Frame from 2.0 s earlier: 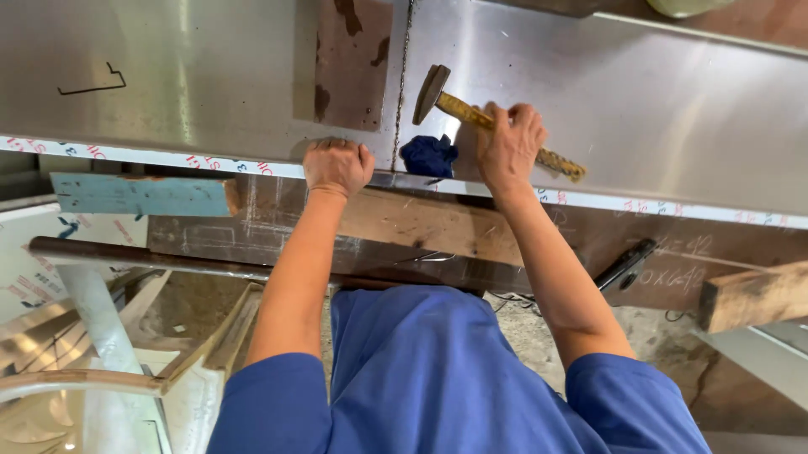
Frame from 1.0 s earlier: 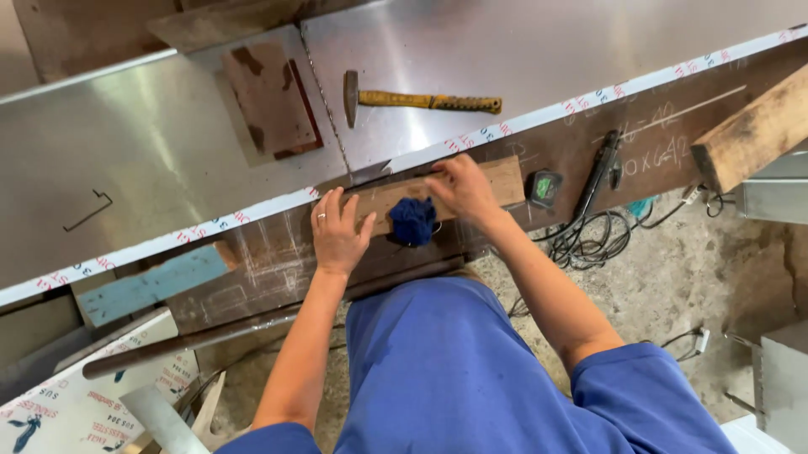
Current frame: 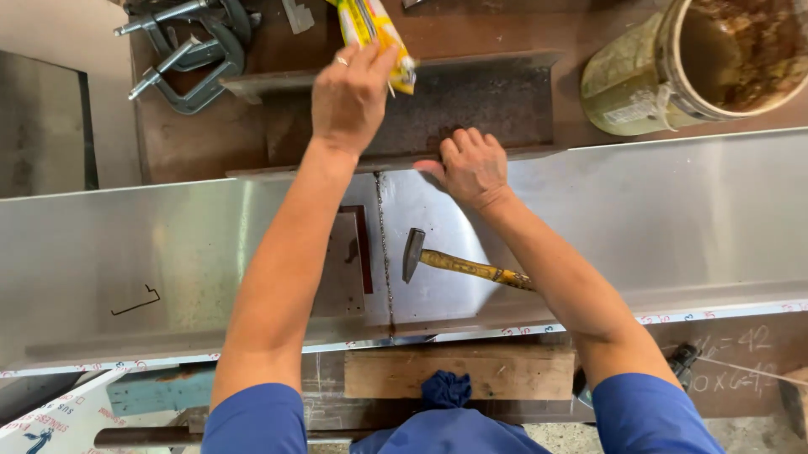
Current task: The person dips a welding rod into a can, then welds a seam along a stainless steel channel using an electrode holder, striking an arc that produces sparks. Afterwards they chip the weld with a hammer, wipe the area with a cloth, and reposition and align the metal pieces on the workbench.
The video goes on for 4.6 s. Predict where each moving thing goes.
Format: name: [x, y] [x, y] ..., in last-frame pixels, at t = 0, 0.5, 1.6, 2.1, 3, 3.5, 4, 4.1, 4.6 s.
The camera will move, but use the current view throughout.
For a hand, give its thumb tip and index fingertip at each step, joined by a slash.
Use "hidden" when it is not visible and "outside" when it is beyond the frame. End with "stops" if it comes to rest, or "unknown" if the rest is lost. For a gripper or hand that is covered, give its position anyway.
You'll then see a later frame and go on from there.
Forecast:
yellow-handled hammer: [467, 266] [467, 266] [467, 266] [467, 266] [461, 263] [467, 259] [453, 265] [451, 266] [462, 317]
rusty rectangular steel block: [343, 259] [343, 259] [343, 259] [343, 259] [324, 237] [312, 263] [290, 415] [279, 408] [310, 443]
dark rusty steel channel: [404, 111] [397, 114] [374, 61] [411, 69] hidden hidden hidden hidden hidden
yellow packet: [376, 38] [368, 36] [367, 13] [380, 14] hidden hidden hidden hidden hidden
dirty greenish bucket: [688, 66] [688, 66] [688, 66] [672, 108] hidden hidden hidden hidden hidden
left hand: [380, 71]/[391, 44] [355, 40]/[358, 25] [359, 37]/[350, 2] [307, 188]/[295, 167] [361, 259]/[291, 232] [325, 316]/[257, 279] outside/[237, 443] outside/[225, 442] [340, 372]/[317, 348]
right hand: [417, 165]/[451, 159] [399, 176]/[437, 163] [508, 40]/[540, 17] [728, 108]/[698, 100] [466, 279]/[468, 250] [463, 276]/[464, 262] [455, 282]/[453, 268] [455, 282]/[454, 268] [472, 335]/[479, 327]

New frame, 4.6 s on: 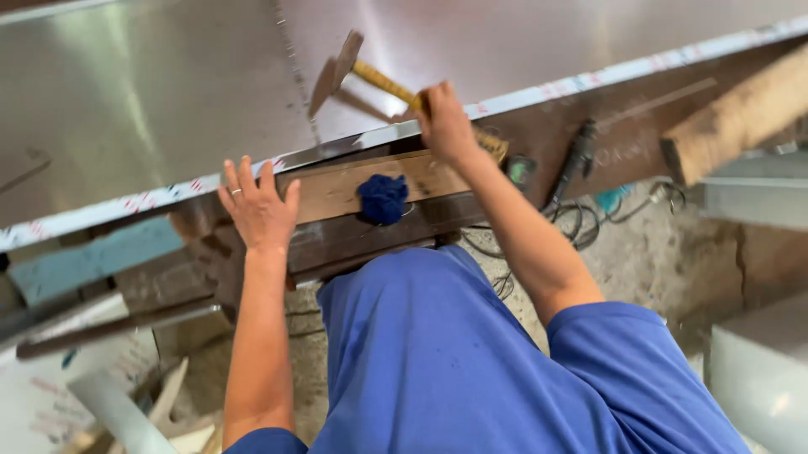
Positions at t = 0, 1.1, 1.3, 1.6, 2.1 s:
yellow-handled hammer: [407, 97] [454, 205] stops
long stainless steel channel: [293, 63] [303, 70] [303, 66] [313, 70] [311, 61]
left hand: [297, 186]/[265, 164] [303, 156]/[284, 162] [306, 159]/[285, 163] [313, 166]/[283, 174] [318, 160]/[277, 176]
right hand: [420, 114]/[425, 102] [449, 210]/[444, 199] [462, 174]/[466, 153] [526, 108]/[539, 96] [543, 99]/[556, 88]

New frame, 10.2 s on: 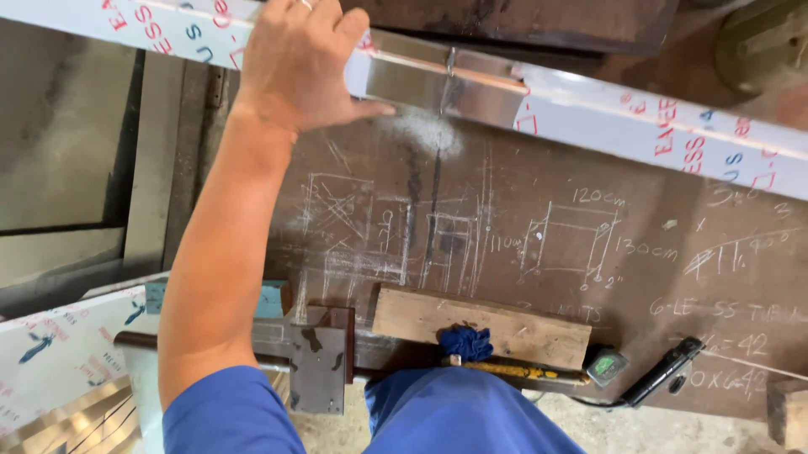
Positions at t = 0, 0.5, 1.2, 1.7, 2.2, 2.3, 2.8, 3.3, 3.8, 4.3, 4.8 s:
long stainless steel channel: [448, 82] [431, 135] [400, 165] [404, 168] [384, 189] [381, 190] [382, 191] [377, 173] [384, 168] [381, 157] [382, 153]
left hand: [380, 121]/[341, 48] [388, 170]/[339, 141] [353, 255]/[313, 248] [363, 262]/[329, 241] [350, 287]/[312, 280] [350, 285]/[312, 278] [354, 289]/[318, 281] [363, 206]/[339, 199] [359, 102]/[323, 54] [359, 107]/[342, 66] [359, 107]/[346, 57]

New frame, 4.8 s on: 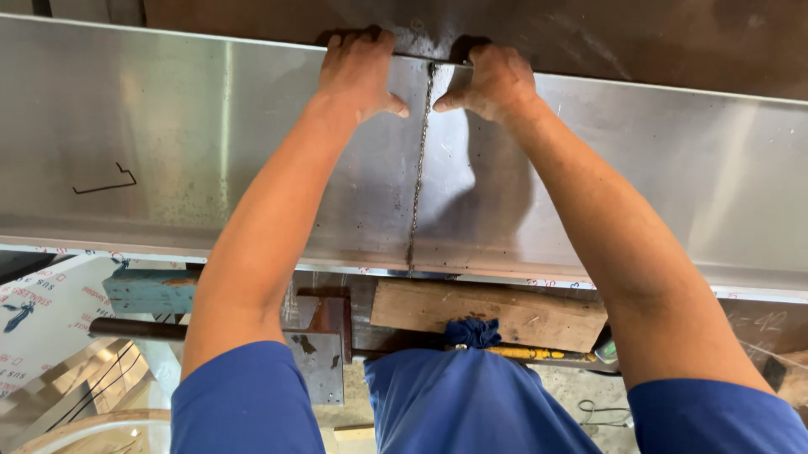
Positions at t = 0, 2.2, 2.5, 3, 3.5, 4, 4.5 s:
yellow-handled hammer: [524, 353] [538, 336] [553, 349] [521, 140] [496, 116] [503, 117] [510, 116]
left hand: [399, 119]/[384, 50] [391, 85]/[336, 83] [469, 94]/[384, 86] [470, 107]/[382, 95] [417, 113]/[342, 87] [407, 104]/[302, 80] [404, 103]/[305, 80]
right hand: [440, 113]/[464, 65] [529, 359]/[535, 348] [556, 370]/[561, 352] [531, 150]/[542, 145] [486, 117]/[512, 113] stops

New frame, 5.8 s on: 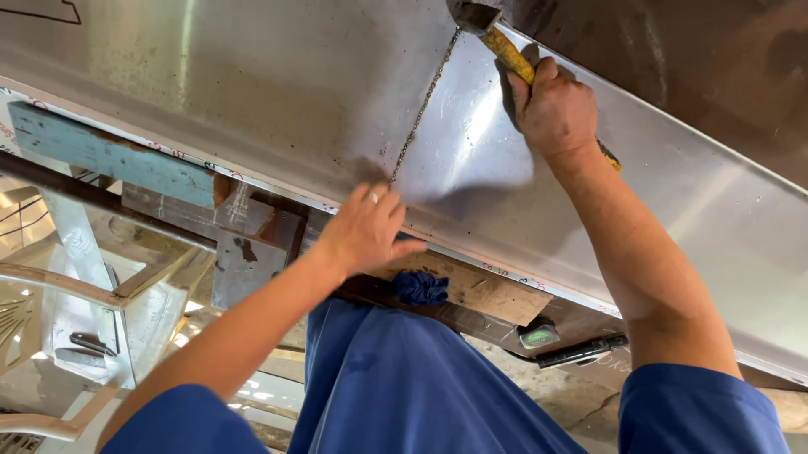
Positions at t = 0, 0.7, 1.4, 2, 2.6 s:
left hand: [423, 250]/[395, 216] [380, 190]/[361, 205] [388, 190]/[368, 198] [426, 136]/[430, 44] [400, 170]/[435, 94]

